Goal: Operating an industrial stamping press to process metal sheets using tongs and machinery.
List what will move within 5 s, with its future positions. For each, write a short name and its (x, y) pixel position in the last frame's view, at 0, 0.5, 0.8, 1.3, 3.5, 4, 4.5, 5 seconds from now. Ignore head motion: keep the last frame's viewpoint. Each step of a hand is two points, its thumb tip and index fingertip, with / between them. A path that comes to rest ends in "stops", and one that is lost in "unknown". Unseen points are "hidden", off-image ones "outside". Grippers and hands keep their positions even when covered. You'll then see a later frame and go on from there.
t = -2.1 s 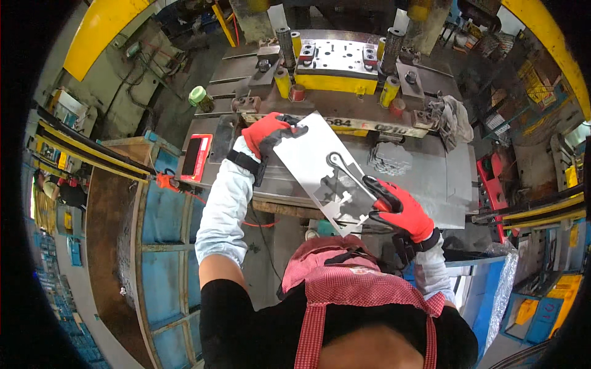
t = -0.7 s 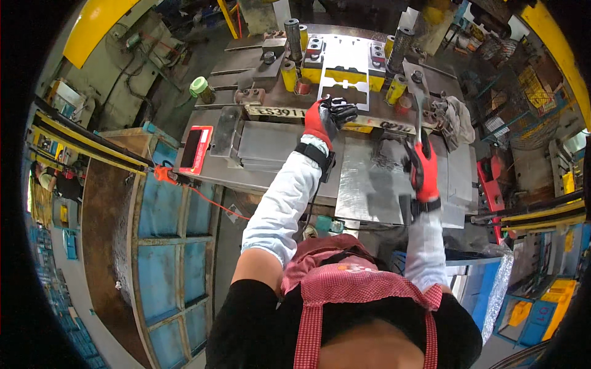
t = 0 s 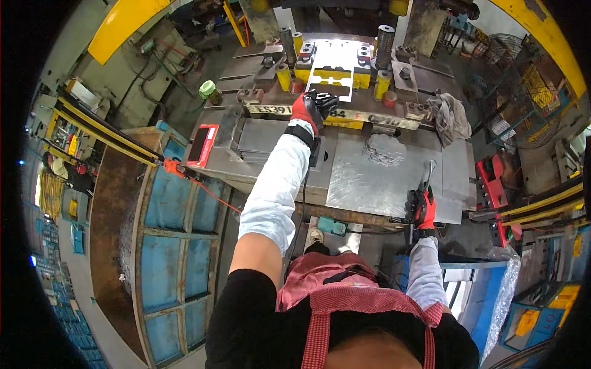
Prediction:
metal pickup tongs: (428, 177) (431, 178) (432, 179) (430, 178) (413, 175) (420, 180) (428, 184) (365, 158)
metal sheet with cutouts: (332, 69) (336, 69) (337, 69) (331, 88) (238, 193) (101, 233) hidden hidden
left hand: (312, 90)/(329, 92) (314, 88)/(330, 93) (316, 91)/(332, 93) (315, 90)/(330, 93) (217, 242)/(224, 233) (114, 232)/(119, 225) (231, 179)/(235, 171) (235, 210)/(240, 204)
right hand: (423, 190)/(420, 193) (422, 191)/(420, 192) (423, 192)/(422, 192) (422, 191)/(422, 192) (412, 185)/(410, 178) (427, 182)/(423, 177) (419, 200)/(418, 194) (369, 186)/(371, 167)

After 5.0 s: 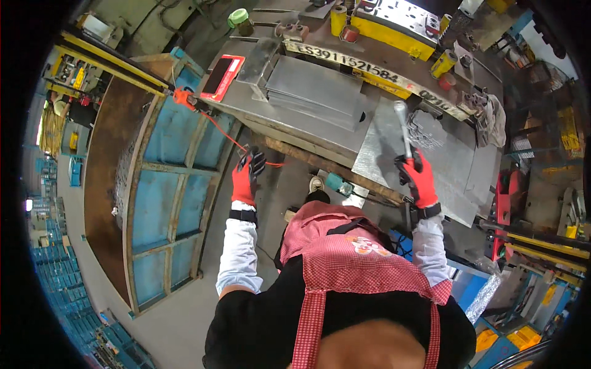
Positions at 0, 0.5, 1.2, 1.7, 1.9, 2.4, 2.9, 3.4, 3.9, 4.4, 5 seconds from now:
metal pickup tongs: (405, 134) (366, 90) (367, 93) (382, 169) (414, 150) (421, 82) (432, 83) (459, 176) (458, 176) (458, 175) (461, 179)
rectangular metal sheet: (316, 89) (316, 89) (316, 85) (320, 110) (386, 75) (401, 32) (398, 34) (395, 31) (393, 30) (395, 32) (398, 45)
left hand: (248, 157)/(254, 150) (288, 139)/(297, 137) (315, 119)/(331, 117) (314, 148)/(320, 137) (363, 89)/(370, 82) (379, 29)/(383, 29) (378, 49)/(387, 51) (374, 43)/(383, 42) (371, 41)/(380, 41) (373, 40)/(381, 42) (380, 47)/(386, 51)
right hand: (403, 165)/(409, 144) (375, 112)/(374, 105) (370, 121)/(370, 111) (397, 200)/(393, 174) (415, 192)/(416, 166) (422, 124)/(423, 111) (429, 122)/(429, 120) (443, 189)/(448, 183) (442, 188)/(449, 179) (442, 188)/(452, 178) (445, 189)/(456, 182)

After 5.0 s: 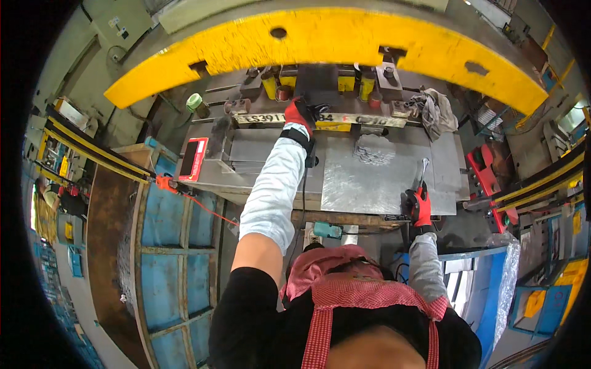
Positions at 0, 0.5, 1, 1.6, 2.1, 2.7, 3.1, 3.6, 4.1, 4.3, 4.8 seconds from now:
metal pickup tongs: (423, 175) (420, 175) (417, 153) (340, 65) (394, 163) (419, 181) stops
rectangular metal sheet: (319, 88) (311, 78) (309, 77) (306, 81) (313, 75) (311, 67) stops
small stamped metal plate: hidden hidden hidden (322, 44) (369, 146) hidden hidden hidden hidden hidden hidden
left hand: (304, 96)/(311, 98) (297, 95)/(306, 93) (301, 97)/(312, 96) (298, 98)/(309, 100) (304, 93)/(313, 91) (288, 107)/(295, 103) (285, 197)/(277, 184) stops
right hand: (412, 192)/(420, 180) (409, 192)/(412, 185) (403, 174)/(416, 162) (346, 92)/(346, 80) (391, 189)/(393, 185) (411, 199)/(411, 199) stops

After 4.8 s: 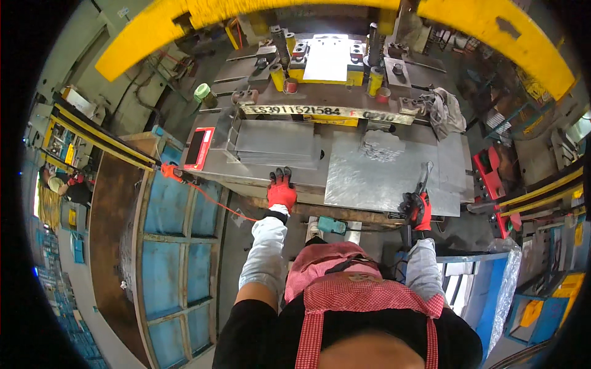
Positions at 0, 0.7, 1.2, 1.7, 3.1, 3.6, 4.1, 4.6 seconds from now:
metal pickup tongs: (425, 179) (352, 72) (385, 99) (404, 155) (343, 64) (418, 165) (423, 172) (422, 171)
small stamped metal plate: hidden hidden (365, 77) (378, 140) hidden hidden hidden hidden
left hand: (293, 187)/(287, 173) (293, 190)/(289, 174) (308, 141)/(311, 140) (317, 79)/(322, 81) (314, 94)/(330, 96) (313, 94)/(330, 94) (311, 91)/(327, 92) (310, 90)/(325, 91)
right hand: (415, 195)/(415, 196) (361, 99)/(359, 90) (388, 136)/(389, 119) (400, 184)/(404, 172) (356, 83)/(353, 79) (415, 180)/(412, 175) (415, 188)/(417, 181) (416, 187)/(416, 185)

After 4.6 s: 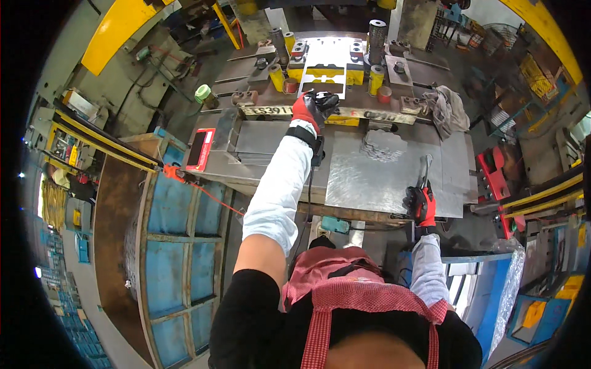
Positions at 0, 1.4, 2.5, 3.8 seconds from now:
metal pickup tongs: (426, 173) (426, 173) (396, 132) (382, 158)
rectangular metal sheet: (325, 67) (325, 70) (293, 109) (115, 218)
left hand: (312, 90)/(327, 91) (311, 89)/(330, 93) (276, 150)/(280, 148) (142, 203)/(147, 198)
right hand: (419, 188)/(419, 186) (419, 188)/(419, 187) (402, 160)/(403, 144) (388, 172)/(385, 169)

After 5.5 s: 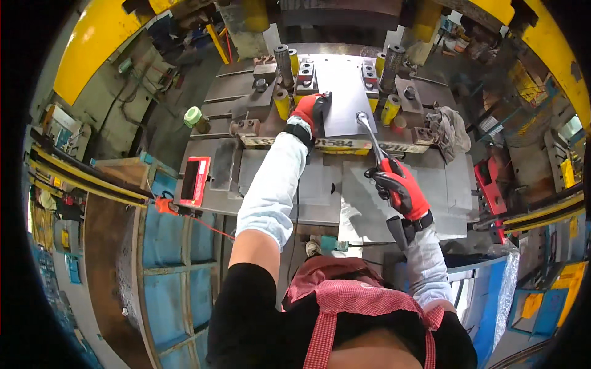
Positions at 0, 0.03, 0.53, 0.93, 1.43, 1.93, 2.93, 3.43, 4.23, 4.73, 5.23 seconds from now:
metal pickup tongs: (373, 139) (372, 139) (361, 140) (362, 140) (438, 198) (437, 204) (436, 201) (438, 203) (367, 83) (417, 191) (421, 197)
rectangular metal sheet: (344, 96) (343, 96) (331, 95) (336, 101) (340, 100) (339, 100) (334, 113) (339, 96) (344, 104) (337, 105) (337, 84)
left hand: (330, 97)/(328, 103) (329, 96)/(327, 102) (320, 99)/(323, 101) (327, 124)/(337, 126) (324, 117)/(334, 117) (325, 116)/(331, 113) (322, 120)/(330, 118) (324, 114)/(332, 110) (336, 121)/(348, 123) (328, 128)/(342, 132) (325, 96)/(335, 96)
right hand: (383, 180)/(378, 170) (381, 177)/(376, 170) (374, 177)/(369, 163) (375, 176)/(372, 172) (427, 215)/(425, 214) (427, 218)/(427, 218) (426, 218)/(426, 214) (428, 218)/(427, 215) (371, 94)/(370, 95) (418, 218)/(418, 203) (417, 219)/(417, 208)

